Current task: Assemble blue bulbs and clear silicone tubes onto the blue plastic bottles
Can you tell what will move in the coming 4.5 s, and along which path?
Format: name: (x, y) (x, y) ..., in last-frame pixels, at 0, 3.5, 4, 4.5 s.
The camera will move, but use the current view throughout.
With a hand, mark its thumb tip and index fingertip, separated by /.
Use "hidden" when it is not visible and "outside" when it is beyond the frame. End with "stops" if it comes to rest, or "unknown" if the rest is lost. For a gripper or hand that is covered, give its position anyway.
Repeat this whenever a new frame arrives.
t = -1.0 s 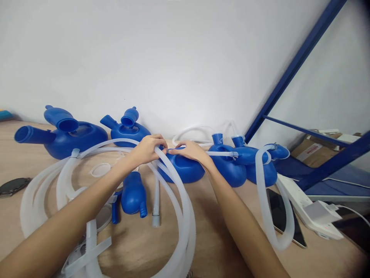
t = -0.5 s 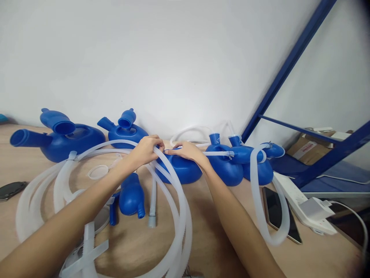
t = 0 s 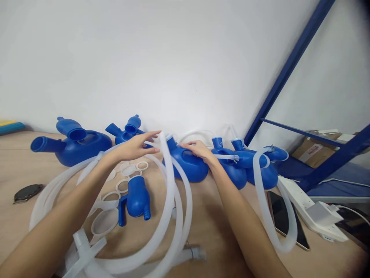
blue plastic bottle: (190, 164) (178, 156) stops
clear silicone tube: (170, 189) hidden (100, 112) (116, 67)
right hand: (179, 144)/(183, 148) (102, 224)/(91, 189) (52, 191)/(56, 183) (212, 21)/(202, 8)

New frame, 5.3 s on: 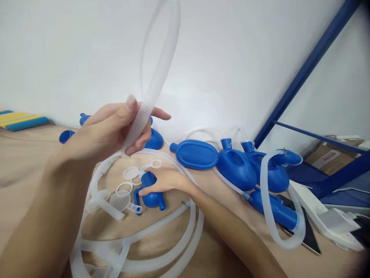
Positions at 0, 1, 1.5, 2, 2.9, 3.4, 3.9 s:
blue bulb with handle: (151, 192) (185, 151) (192, 136) (223, 121) (213, 125) (224, 127) (215, 128)
clear silicone tube: (155, 85) (134, 116) (93, 108) (79, 133) (83, 148) (91, 142) (91, 142)
left hand: (139, 98)/(167, 118) (142, 109)/(140, 118) (179, 155)/(174, 140) (157, 131)/(166, 126) (174, 135)/(171, 129) (179, 132)/(176, 142) (177, 124)/(171, 134)
right hand: (138, 197)/(143, 171) (187, 135)/(169, 142) (193, 122)/(182, 129) (236, 111)/(223, 112) (222, 114)/(211, 115) (228, 126)/(219, 102) (236, 143)/(218, 97)

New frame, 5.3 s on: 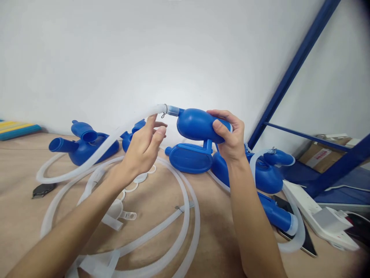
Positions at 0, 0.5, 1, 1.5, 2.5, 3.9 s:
blue bulb with handle: (201, 125) (196, 129) (191, 130) (189, 132) (158, 105) (161, 128)
clear silicone tube: (101, 151) (108, 157) (77, 187) (56, 188) (114, 172) (25, 215)
left hand: (164, 128)/(167, 116) (163, 126)/(169, 130) (160, 128)/(152, 139) (162, 128)/(161, 139) (141, 114)/(143, 123) (157, 135)/(150, 140)
right hand: (214, 119)/(208, 115) (210, 121)/(203, 117) (191, 139)/(194, 123) (186, 140)/(188, 126) (191, 151)/(196, 148) (185, 159)/(192, 150)

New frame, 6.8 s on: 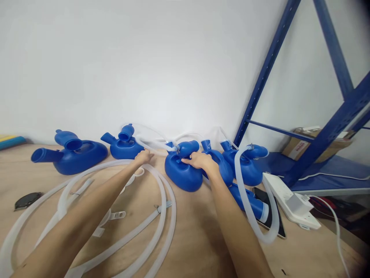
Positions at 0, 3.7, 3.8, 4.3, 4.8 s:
blue plastic bottle: (183, 171) (172, 172) stops
clear silicone tube: (151, 148) (104, 121) stops
blue plastic bottle: (126, 148) (144, 168) (143, 169) (142, 171) (140, 172)
blue bulb with handle: (127, 132) (152, 144) (150, 144) (148, 147) (147, 148)
white lid with ring: (136, 174) (100, 146) (102, 154) (103, 158) (105, 156)
left hand: (156, 154)/(152, 156) (99, 152)/(108, 143) (102, 158)/(115, 147) (115, 147)/(120, 154) (110, 157)/(114, 152)
right hand: (181, 159)/(189, 161) (149, 153)/(150, 155) (148, 153)/(149, 156) stops

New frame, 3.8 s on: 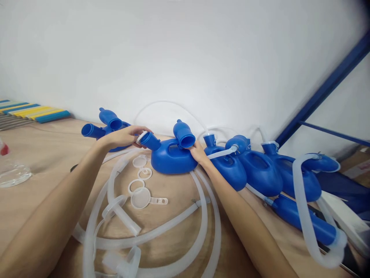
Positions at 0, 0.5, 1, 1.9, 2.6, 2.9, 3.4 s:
blue plastic bottle: (173, 158) (173, 160) (173, 161) (173, 160) (198, 143) (182, 146) (177, 162)
blue bulb with handle: (184, 134) (181, 136) (181, 138) (182, 137) (215, 114) (194, 115) (189, 137)
left hand: (142, 141)/(152, 132) (156, 132)/(156, 139) (152, 142)/(151, 137) (160, 145)/(161, 136) (171, 168)/(171, 166) (159, 143)/(159, 142) (152, 127)/(151, 133)
right hand: (184, 143)/(184, 146) (184, 145)/(181, 145) (183, 146)/(180, 146) (185, 146)/(182, 148) (213, 129)/(208, 130) (195, 131)/(193, 130) (188, 148)/(186, 148)

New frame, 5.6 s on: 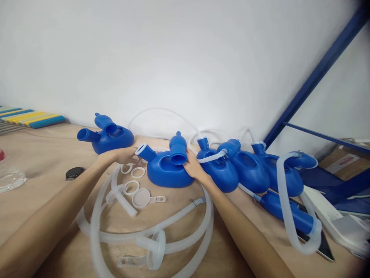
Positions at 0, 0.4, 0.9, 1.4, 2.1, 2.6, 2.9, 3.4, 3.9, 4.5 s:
left hand: (140, 164)/(140, 161) (136, 126)/(129, 131) (150, 132)/(155, 147) (157, 147)/(166, 149) (158, 154)/(156, 159) (157, 155)/(154, 157) (156, 156)/(156, 157) (155, 157)/(155, 158) (154, 156)/(151, 157) (154, 156)/(151, 157)

